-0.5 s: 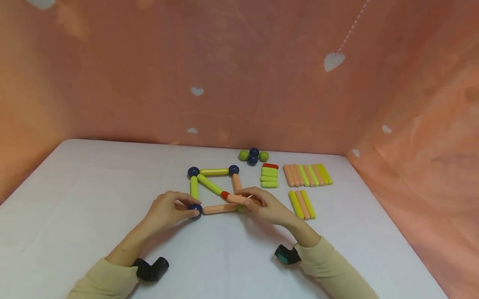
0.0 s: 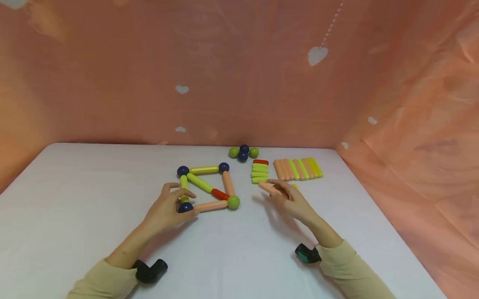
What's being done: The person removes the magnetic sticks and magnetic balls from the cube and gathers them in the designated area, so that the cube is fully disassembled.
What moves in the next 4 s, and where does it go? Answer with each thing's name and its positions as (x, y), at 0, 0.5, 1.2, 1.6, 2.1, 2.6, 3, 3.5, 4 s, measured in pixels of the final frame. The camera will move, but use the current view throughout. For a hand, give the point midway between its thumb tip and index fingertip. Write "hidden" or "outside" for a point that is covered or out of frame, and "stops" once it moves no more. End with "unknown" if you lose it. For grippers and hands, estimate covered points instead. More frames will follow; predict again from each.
long pink magnetic stick: (271, 189) (304, 195) stops
green magnetic ball: (234, 202) (234, 202) (234, 202) (234, 202) (231, 209) (230, 210) (232, 212) (240, 210) (244, 202)
left hand: (193, 207) (194, 212) (193, 213) (201, 211) (200, 214) (201, 212) (202, 214) (198, 217) (198, 218)
right hand: (266, 189) (299, 193) (295, 187) (237, 204) (223, 211) (221, 212) (222, 214) (226, 211) (230, 205)

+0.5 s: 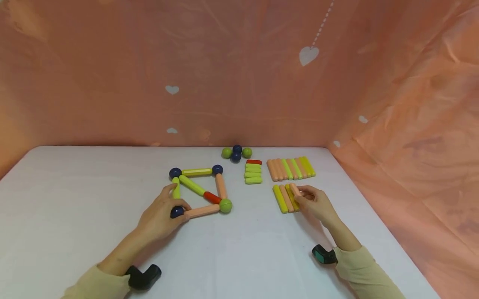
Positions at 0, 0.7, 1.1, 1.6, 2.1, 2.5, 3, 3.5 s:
green magnetic ball: (225, 206) (225, 206) (225, 206) (224, 211) (223, 212) (225, 214) (233, 211) (236, 204)
right hand: (293, 193) (289, 187) (231, 206) (216, 213) (214, 214) (215, 216) (219, 213) (223, 206)

